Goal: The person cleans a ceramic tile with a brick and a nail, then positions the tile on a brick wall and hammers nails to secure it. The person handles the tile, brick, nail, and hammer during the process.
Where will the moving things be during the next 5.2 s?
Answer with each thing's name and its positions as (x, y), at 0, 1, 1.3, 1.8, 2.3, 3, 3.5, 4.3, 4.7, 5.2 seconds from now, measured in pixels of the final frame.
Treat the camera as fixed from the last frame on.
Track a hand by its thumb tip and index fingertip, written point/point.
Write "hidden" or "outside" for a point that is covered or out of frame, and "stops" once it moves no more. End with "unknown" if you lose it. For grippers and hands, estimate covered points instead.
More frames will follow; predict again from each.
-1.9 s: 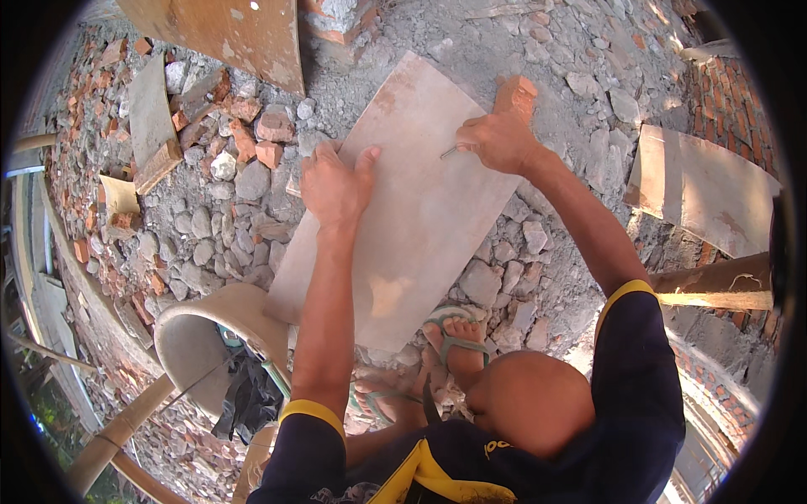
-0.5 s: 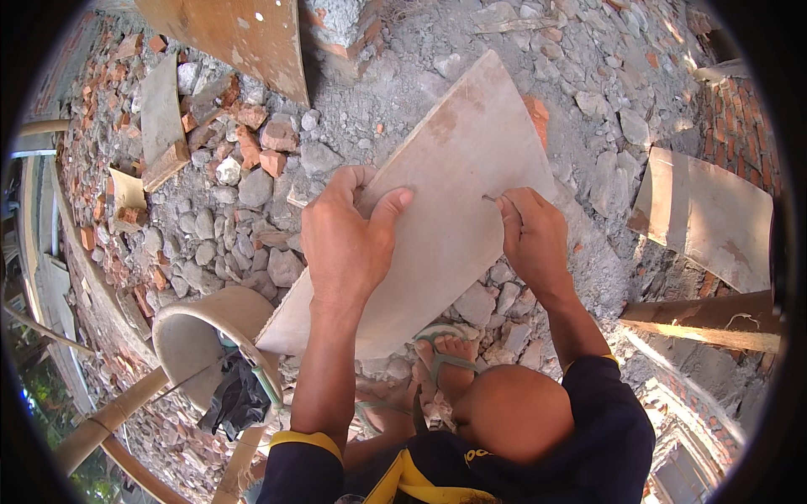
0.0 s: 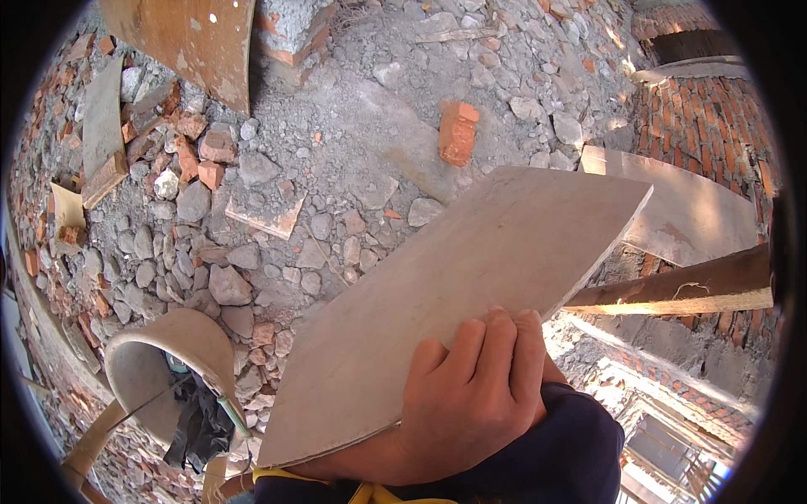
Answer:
large pale rectangular tile-like board: (441, 296) (333, 182) (332, 198) (329, 199) (329, 201) (332, 205) (330, 209) (336, 218) (346, 217) (365, 134)
small metal nail: (497, 212) (590, 232) (433, 228) (413, 210) (411, 206) (408, 202) (408, 204) hidden hidden hidden
left hand: (510, 336)/(513, 309) (400, 261)/(415, 228) (373, 277)/(385, 254) (371, 277)/(383, 256) (372, 280)/(387, 255) (375, 281)/(389, 258) (375, 284)/(388, 259) (379, 292)/(391, 270) (373, 285)/(400, 258) (290, 121)/(277, 85)
right hand: (512, 235)/(511, 231) (582, 245)/(578, 239) (445, 234)/(443, 228) (424, 219)/(426, 218) (414, 225)/(416, 222) (415, 205)/(415, 202) (412, 207)/(411, 206) (430, 238)/(426, 235) (579, 196)/(578, 179) (457, 198)/(448, 185)

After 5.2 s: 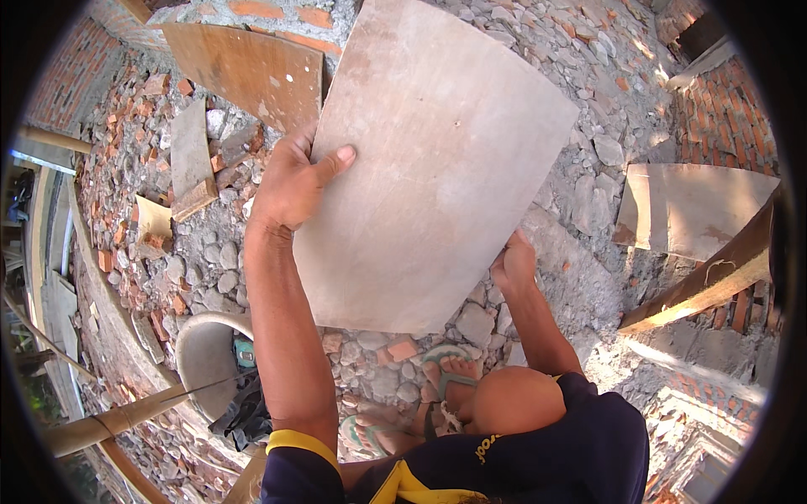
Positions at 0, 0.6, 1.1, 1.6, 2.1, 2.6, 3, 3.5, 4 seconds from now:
large pale rectangular tile-like board: (422, 170) (400, 241) (381, 245) stops
small metal nail: hidden hidden hidden (447, 220) (438, 220) (425, 219) (424, 218) (432, 219) (436, 223)
orange brick piece: (491, 156) (491, 156) (491, 156) (491, 156) (491, 156) (497, 156) (495, 157) (474, 182) (445, 190)
left hand: (359, 155)/(347, 130) (347, 201)/(339, 192) (344, 197)/(330, 181) (392, 227)/(393, 216) (429, 230)/(432, 219) (432, 218)/(430, 217) (432, 215)/(428, 216) (434, 218)/(436, 213) (434, 225)/(439, 214)
right hand: (507, 223)/(499, 212) (449, 295)/(440, 287) (479, 281)/(474, 280) (453, 224)/(451, 206) (448, 221)/(446, 205) (496, 167)/(510, 146) (489, 163)/(509, 140) (480, 200)/(500, 152) (461, 223)/(487, 178)

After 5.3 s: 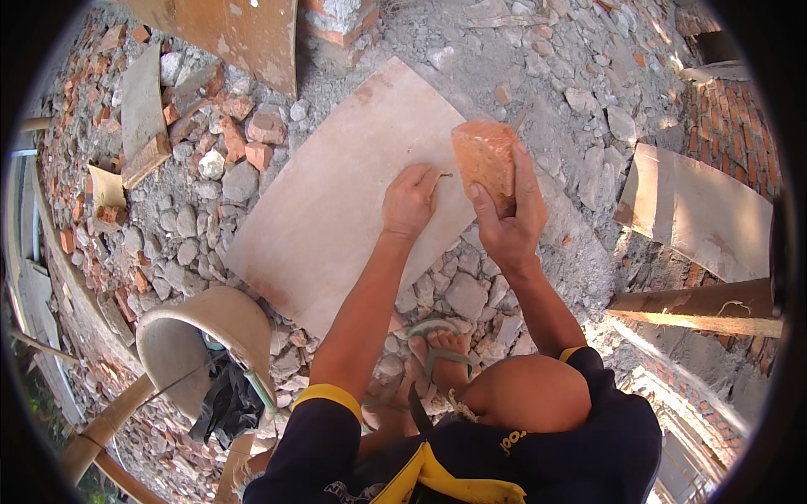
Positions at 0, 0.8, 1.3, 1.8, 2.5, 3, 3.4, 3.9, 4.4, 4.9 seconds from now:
orange brick piece: (487, 164) (535, 166) stops
left hand: (431, 184)/(439, 173) (390, 178)/(383, 156) (389, 181)/(384, 159) stops
right hand: (471, 185)/(520, 141) (464, 133)/(443, 129) (445, 98)/(446, 97) (400, 145)/(398, 142) (420, 118)/(418, 117) (444, 128)/(440, 129) (437, 137)/(436, 134) (447, 168)/(450, 160) (436, 169)/(440, 163) (440, 168)/(447, 170)

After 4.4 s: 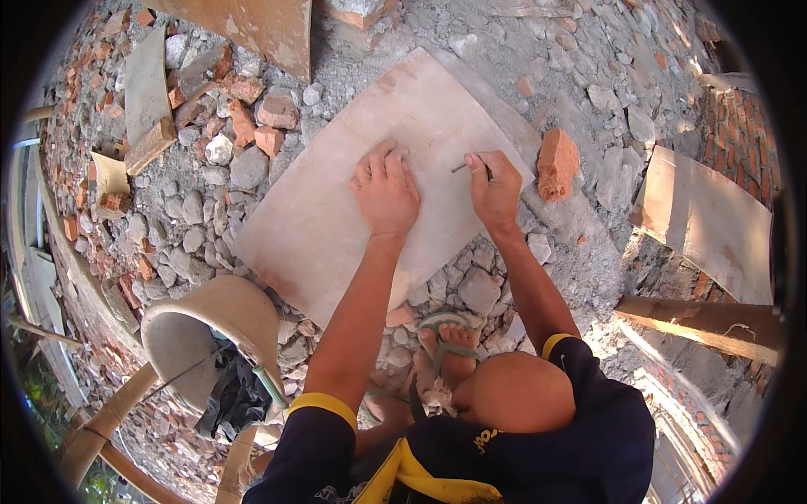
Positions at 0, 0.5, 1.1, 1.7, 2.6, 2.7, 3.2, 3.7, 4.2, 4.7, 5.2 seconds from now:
large pale rectangular tile-like board: (381, 193) (381, 193) (381, 193) (381, 193) (381, 193) (381, 193) (384, 193) (382, 192) (399, 204) (398, 202) (421, 228)
small metal nail: (460, 168) (460, 166) (435, 161) (439, 164) (467, 125) (479, 141) (464, 168) (463, 171) (488, 194) (488, 192) hidden
left hand: (402, 168)/(403, 153) (403, 169)/(403, 154) (403, 169)/(402, 155) (402, 168)/(402, 154) (405, 169)/(406, 155) (400, 168)/(401, 154) (349, 149)/(334, 133) (330, 141)/(301, 129) (373, 182)/(338, 157) (379, 164)/(345, 153) (461, 290)/(475, 265)
right hand: (455, 160)/(459, 155) (460, 160)/(467, 163) (451, 157)/(462, 161) (445, 162)/(457, 166) (477, 136)/(476, 139) (485, 140)/(484, 143) (471, 165)/(474, 161) (473, 174)/(476, 170) (500, 215)/(501, 215) (495, 205)/(498, 207) (505, 222)/(499, 217)

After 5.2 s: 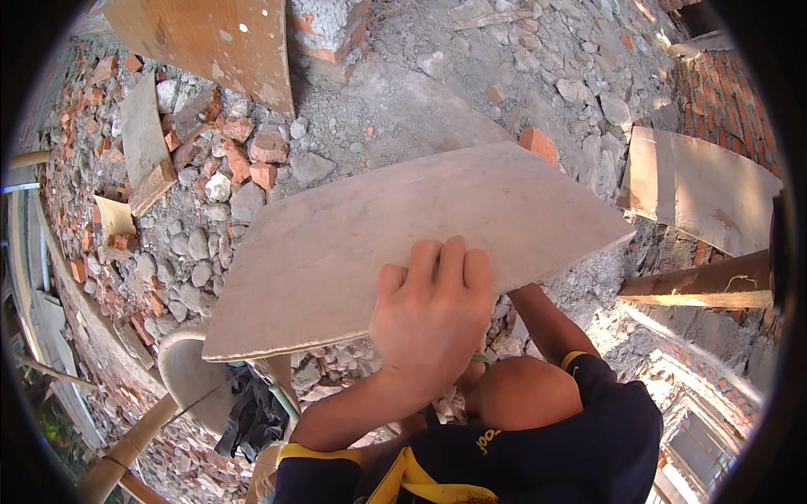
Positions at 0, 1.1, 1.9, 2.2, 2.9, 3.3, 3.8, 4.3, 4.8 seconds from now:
large pale rectangular tile-like board: (410, 239) (382, 218) (386, 219) (385, 218) (368, 214) (374, 206) (401, 232) (504, 322) (672, 493)
small metal nail: hidden (464, 192) (493, 219) (499, 225) hidden hidden hidden hidden hidden
grey bucket with tools and nails: (217, 384) (217, 384) (217, 384) (217, 384) (217, 384) (229, 384) (237, 388) (290, 430) hidden
left hand: (450, 289)/(460, 263) (402, 302)/(420, 261) (392, 295)/(404, 259) (383, 290)/(392, 256) (410, 277)/(403, 246) (408, 270)/(398, 241) (432, 303)/(427, 263) (512, 358)/(513, 353) (699, 455)/(699, 448)
right hand: (493, 225)/(487, 221) (477, 198)/(475, 196) (505, 226)/(504, 221) (510, 228)/(509, 218) (400, 208)/(390, 209) (267, 356)/(289, 344) (275, 360)/(277, 342) (341, 403)/(334, 369) (714, 460)/(724, 416)

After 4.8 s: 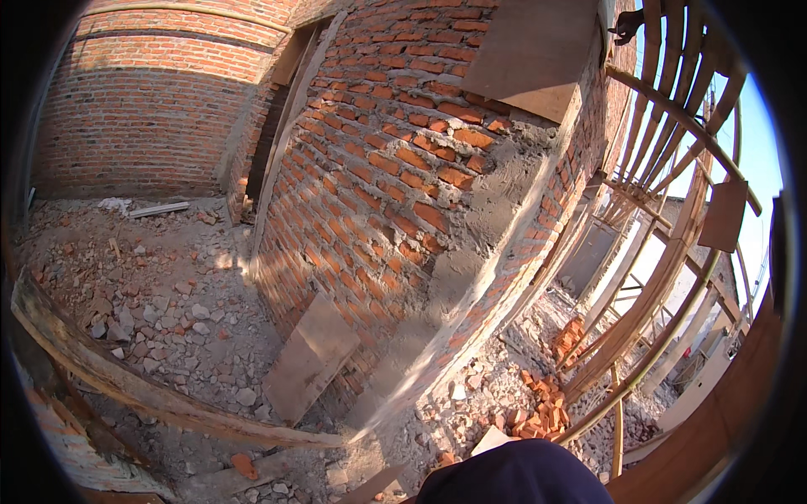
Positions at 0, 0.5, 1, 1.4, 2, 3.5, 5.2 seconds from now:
large pale rectangular tile-like board: (375, 486) hidden hidden hidden hidden outside (346, 484)
left hand: (342, 481)/(343, 479) (345, 473)/(347, 471) (396, 479)/(398, 476) (426, 462)/(427, 460) (419, 471)/(422, 469) outside outside
right hand: (324, 486)/(317, 475) (418, 446)/(418, 434) (474, 446)/(473, 437) (479, 446)/(478, 442) (426, 467)/(426, 466) outside outside/(573, 14)

